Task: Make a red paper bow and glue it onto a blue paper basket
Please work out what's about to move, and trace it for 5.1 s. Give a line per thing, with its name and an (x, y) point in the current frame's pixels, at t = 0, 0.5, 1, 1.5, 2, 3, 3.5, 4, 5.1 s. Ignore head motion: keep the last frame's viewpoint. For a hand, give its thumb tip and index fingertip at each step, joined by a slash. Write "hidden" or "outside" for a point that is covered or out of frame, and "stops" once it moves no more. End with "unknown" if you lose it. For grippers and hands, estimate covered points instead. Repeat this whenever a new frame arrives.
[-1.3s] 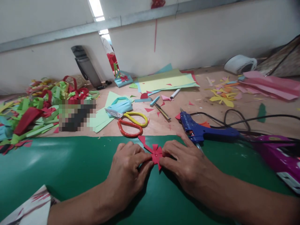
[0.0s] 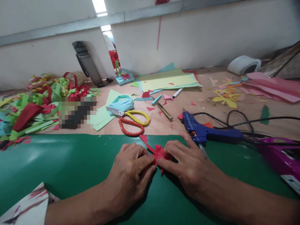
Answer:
red paper bow: (158, 154) (159, 155) (158, 154) (157, 155) (156, 156) (160, 156) (162, 154) (165, 151) (164, 150)
left hand: (154, 163)/(157, 163) (154, 166)/(157, 168) (154, 166)/(156, 170) (136, 152)/(140, 150) (141, 165)/(141, 164) (150, 170)/(147, 181) (156, 170)/(159, 167) (162, 179)/(166, 166) (164, 182)/(166, 167)
right hand: (164, 165)/(157, 166) (165, 164)/(157, 165) (165, 163)/(158, 164) (167, 161)/(157, 162) (170, 161)/(158, 164) (162, 170)/(163, 172) (170, 155)/(165, 162) (171, 153)/(171, 160) (169, 154)/(167, 160)

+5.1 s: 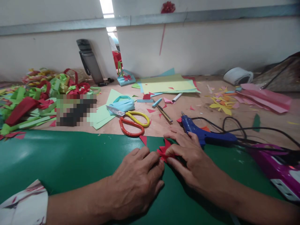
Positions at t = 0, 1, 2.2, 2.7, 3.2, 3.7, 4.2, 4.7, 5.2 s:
right hand: (169, 155)/(166, 161) (168, 156)/(167, 163) (169, 157)/(170, 163) (168, 156)/(167, 164) (168, 156)/(170, 164) (167, 158)/(168, 164) (169, 157)/(168, 165) (167, 159)/(167, 166) (166, 161)/(166, 166)

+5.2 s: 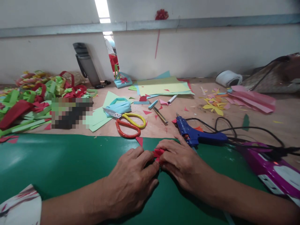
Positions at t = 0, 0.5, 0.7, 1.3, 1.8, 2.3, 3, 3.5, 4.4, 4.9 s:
right hand: (161, 161)/(161, 166) (161, 161)/(161, 166) (161, 162)/(161, 167) (163, 159)/(164, 165) (167, 156)/(164, 164) (162, 158)/(161, 167) (160, 161)/(161, 165) (162, 159)/(162, 166) (162, 160)/(165, 167) (160, 158)/(164, 168)

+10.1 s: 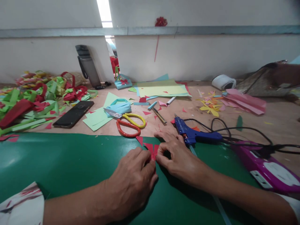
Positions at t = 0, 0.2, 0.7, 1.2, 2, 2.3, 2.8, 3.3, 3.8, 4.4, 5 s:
red paper bow: (153, 153) (153, 152) (153, 152) (154, 152) (154, 152) (154, 152) (154, 152) (153, 154) (153, 155) (153, 156) (150, 162)
left hand: (156, 173)/(156, 170) (156, 173)/(157, 169) (157, 175)/(157, 170) (157, 175)/(156, 171) (157, 174)/(157, 168) (157, 174)/(158, 169) (157, 174)/(158, 170) (145, 156)/(150, 157) (148, 159)/(147, 164) (144, 154)/(144, 159) (146, 143)/(146, 143)
right hand: (160, 154)/(164, 163) (160, 153)/(165, 162) (160, 154)/(164, 163) (161, 153)/(160, 159) (164, 158)/(154, 157) (166, 159)/(154, 157) (166, 159)/(153, 157) (165, 156)/(155, 158) (167, 150)/(157, 151) (163, 162)/(161, 163) (177, 178)/(160, 166)

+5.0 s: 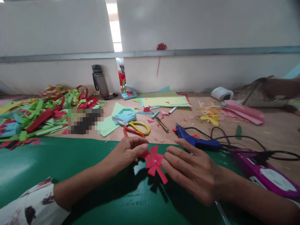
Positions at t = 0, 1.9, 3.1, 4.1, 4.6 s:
red paper bow: (154, 162) (122, 133) (126, 130) (141, 148) (153, 154)
scissors with red and yellow handles: (131, 126) hidden (155, 148) (152, 150) (155, 152)
left hand: (150, 146)/(150, 147) (126, 133)/(124, 132) (128, 130)/(129, 127) (145, 147)/(144, 148) (158, 157)/(158, 152)

